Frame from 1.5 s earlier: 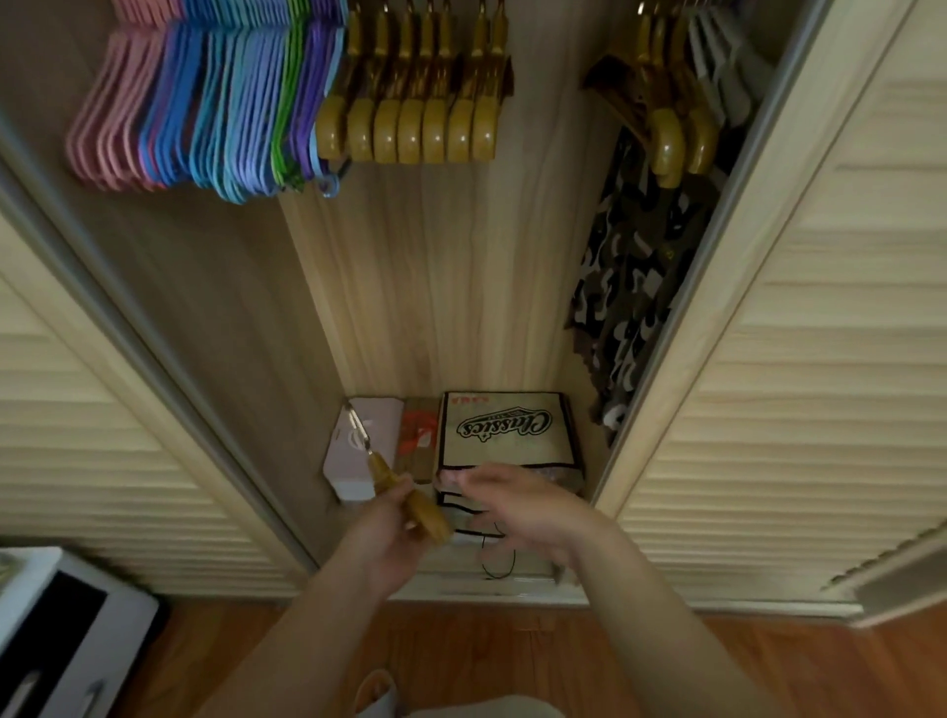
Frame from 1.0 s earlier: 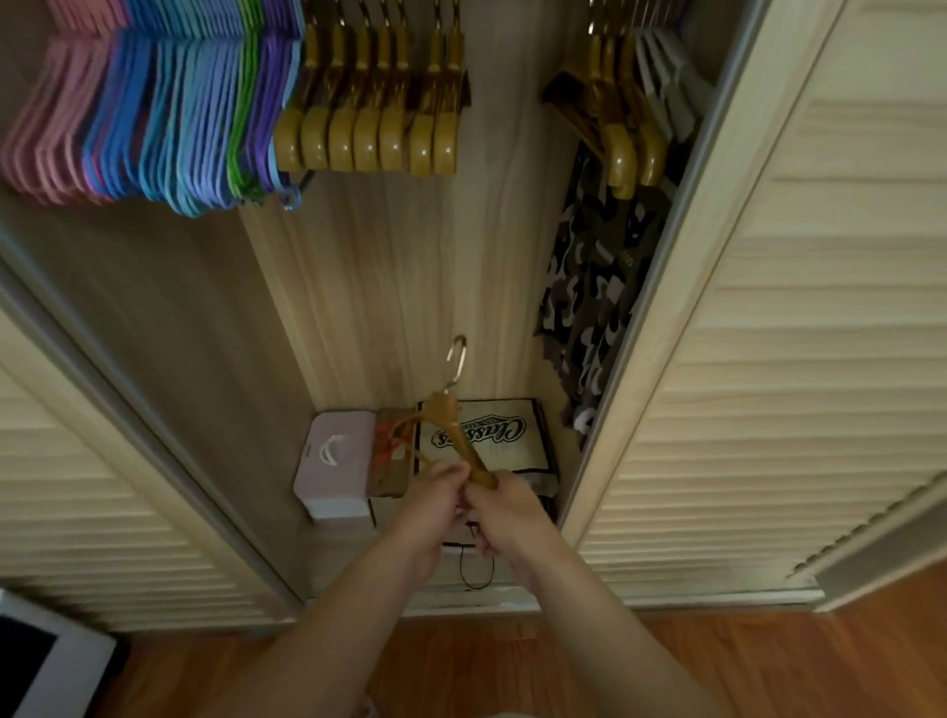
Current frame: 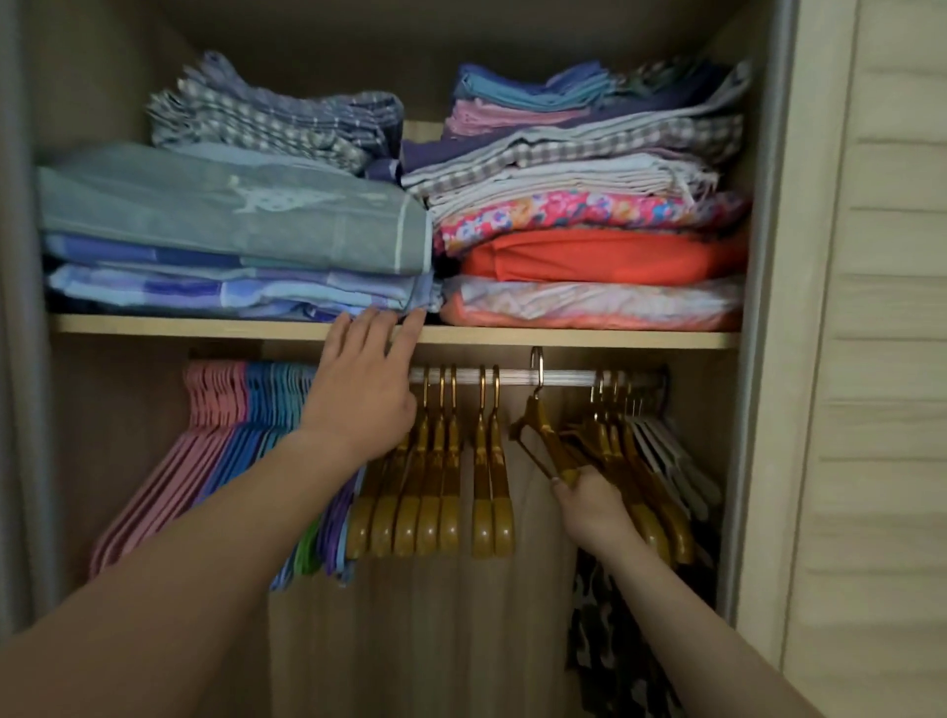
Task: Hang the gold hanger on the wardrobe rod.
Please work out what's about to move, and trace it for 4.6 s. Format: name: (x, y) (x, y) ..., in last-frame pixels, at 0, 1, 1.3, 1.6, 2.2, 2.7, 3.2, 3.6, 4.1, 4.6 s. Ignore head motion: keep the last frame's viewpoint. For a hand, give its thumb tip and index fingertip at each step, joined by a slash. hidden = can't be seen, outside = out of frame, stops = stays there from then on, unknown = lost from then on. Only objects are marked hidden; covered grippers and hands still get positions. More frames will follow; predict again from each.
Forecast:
gold hanger: (545, 441) (530, 487) stops
gold hanger: (621, 481) (621, 481) (603, 464) (603, 464) (562, 576) outside outside outside outside outside
left hand: (404, 393)/(411, 310) (414, 396)/(408, 313) (414, 395)/(409, 316) (411, 387)/(407, 313) (414, 402)/(409, 316) outside outside outside outside outside
right hand: (555, 475)/(558, 484) (601, 536)/(611, 491) (642, 559)/(624, 484) (610, 492)/(617, 456) (585, 562)/(575, 550) outside outside outside outside outside

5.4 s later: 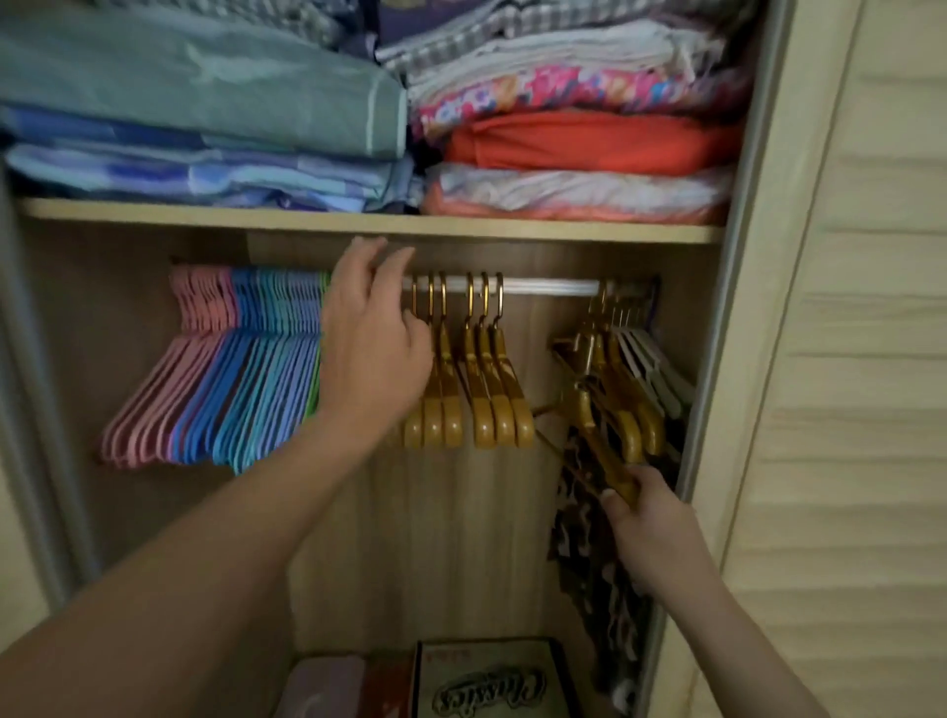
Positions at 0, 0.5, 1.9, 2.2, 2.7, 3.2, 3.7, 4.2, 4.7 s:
gold hanger: (592, 441) (550, 339) (535, 390) stops
gold hanger: (611, 400) hidden (598, 367) (590, 371) (585, 351) (540, 546) outside outside outside
left hand: (410, 319)/(406, 255) (395, 295)/(394, 201) (397, 284)/(390, 196) (399, 286)/(390, 196) (404, 293)/(392, 197) (397, 289)/(390, 203) outside outside outside
right hand: (607, 489)/(614, 473) (559, 369)/(567, 346) (629, 449)/(610, 383) (613, 419)/(601, 368) (604, 344)/(611, 325) (587, 524)/(585, 511) outside outside/(624, 698) outside

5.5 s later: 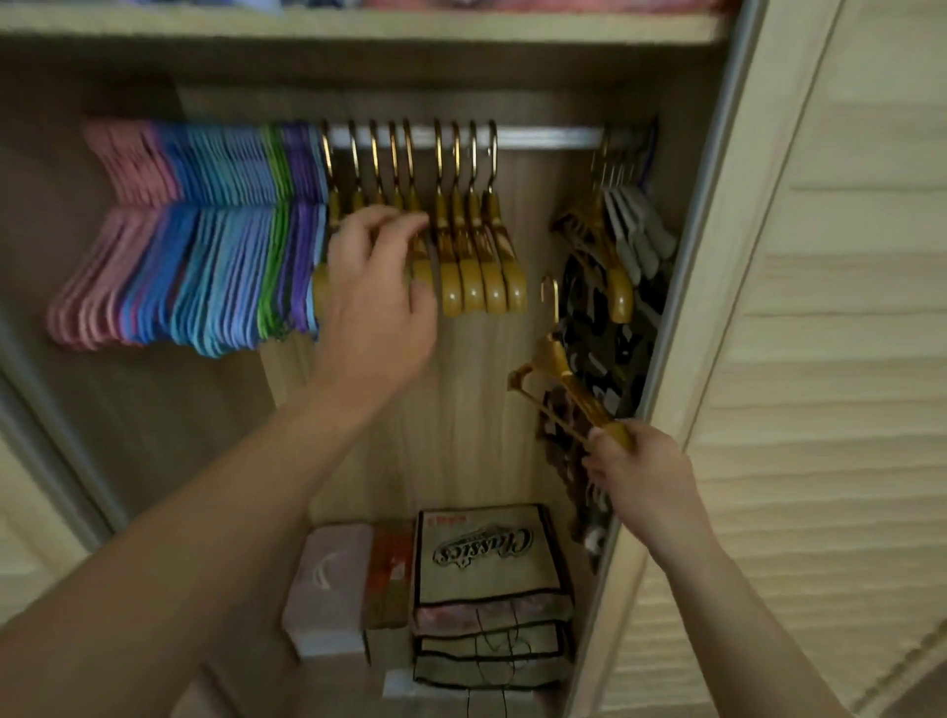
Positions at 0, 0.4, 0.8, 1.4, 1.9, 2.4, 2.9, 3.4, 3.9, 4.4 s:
gold hanger: (570, 392) (572, 254) (534, 189) (513, 228) (505, 230) (469, 250) stops
gold hanger: (602, 259) (602, 259) (602, 259) (602, 259) (602, 259) (583, 236) (585, 215) (560, 279) (459, 609) (402, 636)
left hand: (414, 291)/(419, 229) (361, 125)/outside (377, 130)/outside (377, 137)/outside (374, 131)/outside (373, 127)/outside (373, 122)/(353, 3) (378, 143)/(358, 2) (399, 650)/(386, 620) outside
right hand: (595, 427)/(590, 445) (596, 291)/(597, 294) (552, 217)/(560, 219) (529, 241)/(529, 246) (524, 242)/(517, 250) (599, 318)/(590, 253) (602, 219)/(610, 189) (592, 268)/(591, 253) (564, 552)/(549, 551) (568, 607)/(558, 591)

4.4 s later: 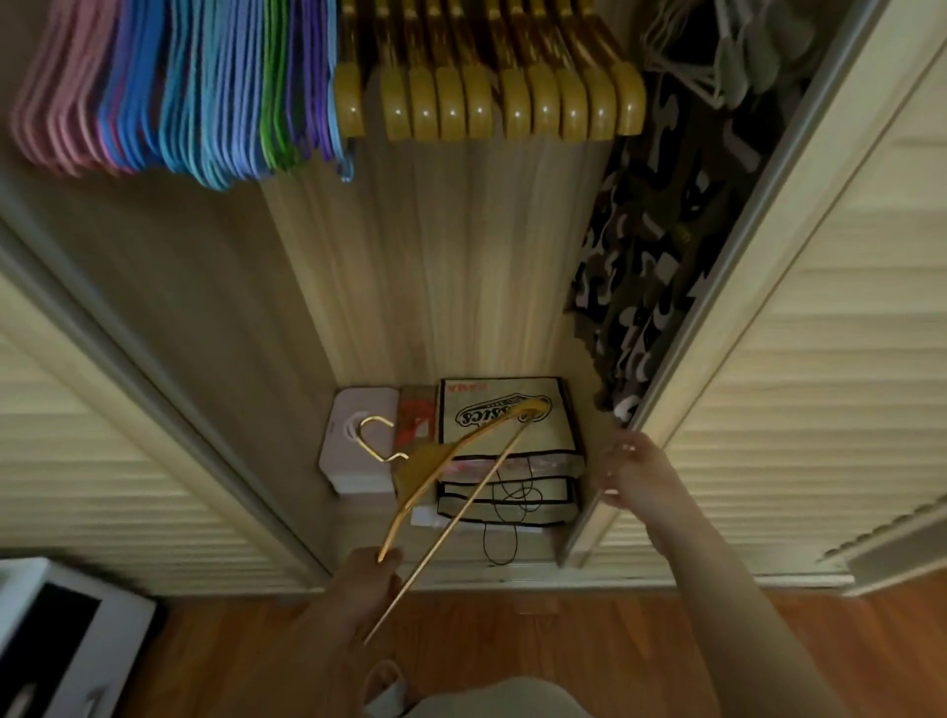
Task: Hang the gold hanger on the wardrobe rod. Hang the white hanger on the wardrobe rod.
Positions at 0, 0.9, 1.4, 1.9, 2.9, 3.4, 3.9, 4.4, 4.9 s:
gold hanger: (436, 481) (601, 367) (695, 92) outside (559, 78) (566, 79) (575, 95) stops
white hanger: (698, 52) (698, 52) (698, 52) (698, 52) (698, 52) (698, 52) (698, 52) (689, 1) outside
left hand: (401, 548)/(400, 583) (531, 406)/(551, 385) outside outside outside outside outside outside outside
right hand: (604, 465)/(597, 450) (643, 407)/(638, 384) (757, 93)/(753, 81) (683, 3)/outside (542, 61)/(556, 36) (556, 45)/(565, 32) (699, 111)/(707, 13) (725, 36)/outside outside

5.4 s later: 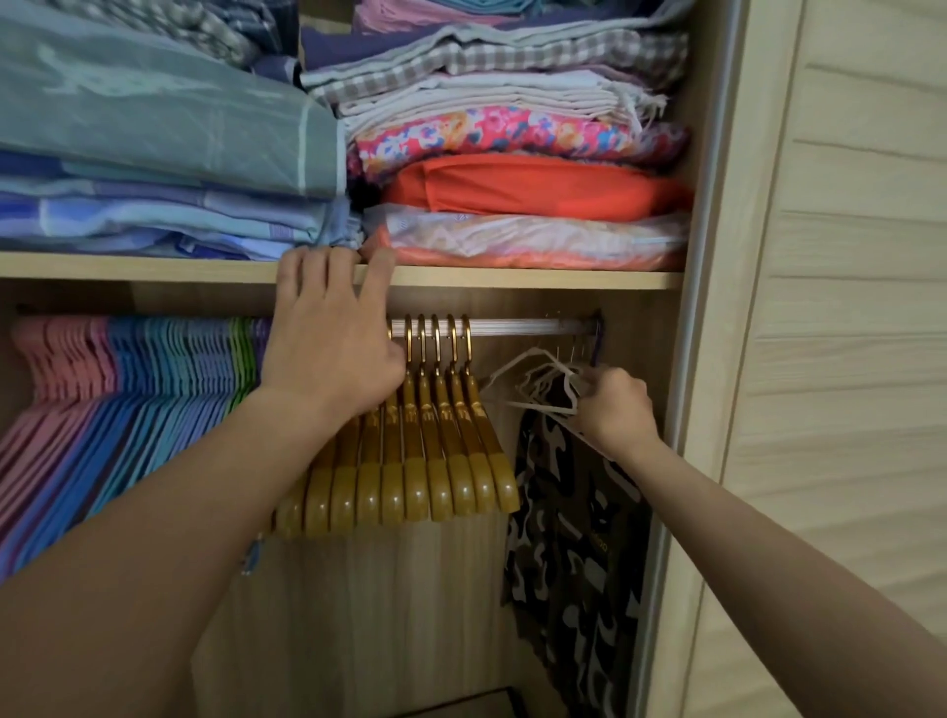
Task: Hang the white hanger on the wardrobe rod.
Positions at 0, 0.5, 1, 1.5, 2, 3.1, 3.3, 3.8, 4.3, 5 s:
white hanger: (539, 382) (542, 402) outside outside outside outside outside outside (572, 651) (511, 388)
left hand: (389, 344)/(377, 251) (388, 342)/(377, 247) outside outside outside outside outside outside/(419, 661) (453, 538)/(425, 457) (373, 349)/(366, 241)
right hand: (596, 402)/(582, 382) (580, 387)/(573, 390) outside outside outside outside outside outside outside/(652, 711) (526, 413)/(518, 392)

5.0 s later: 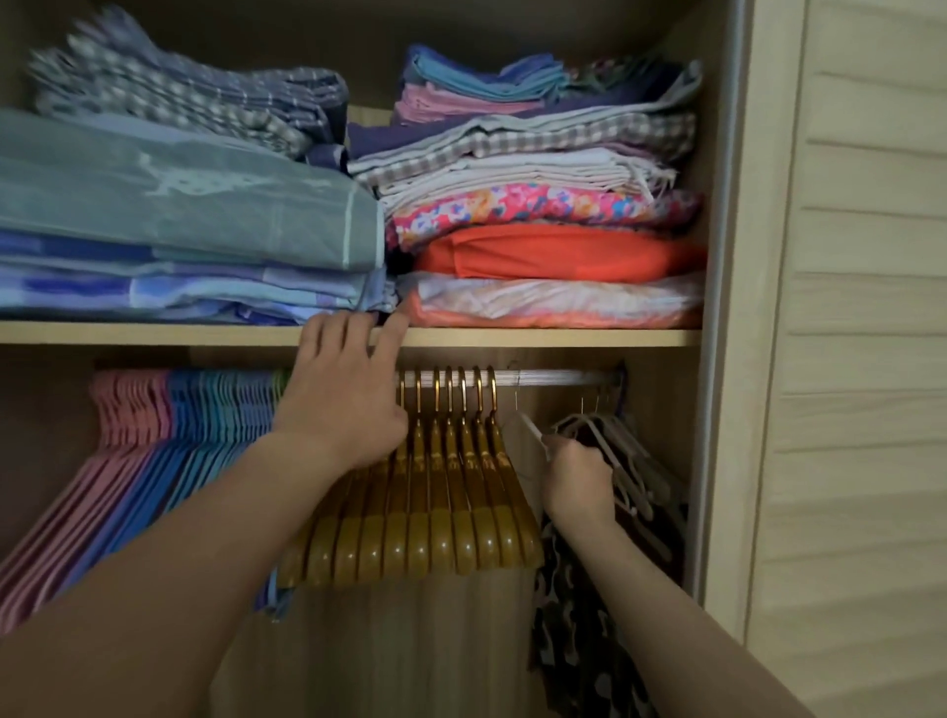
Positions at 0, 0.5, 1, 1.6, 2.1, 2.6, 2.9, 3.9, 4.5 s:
white hanger: (536, 437) (529, 456) (530, 473) stops
white hanger: (614, 462) (614, 462) (614, 462) (582, 445) (583, 448) (565, 462) outside outside outside
left hand: (403, 404)/(400, 306) (400, 405)/(397, 312) (399, 403)/(394, 311) (399, 405)/(394, 314) (398, 404)/(394, 311) (401, 405)/(396, 308) (418, 546)/(415, 474) outside outside
right hand: (550, 465)/(542, 443) (538, 466)/(538, 454) (576, 508)/(581, 484) (619, 521)/(603, 460) (624, 513)/(612, 455) (580, 490)/(565, 483) outside outside outside

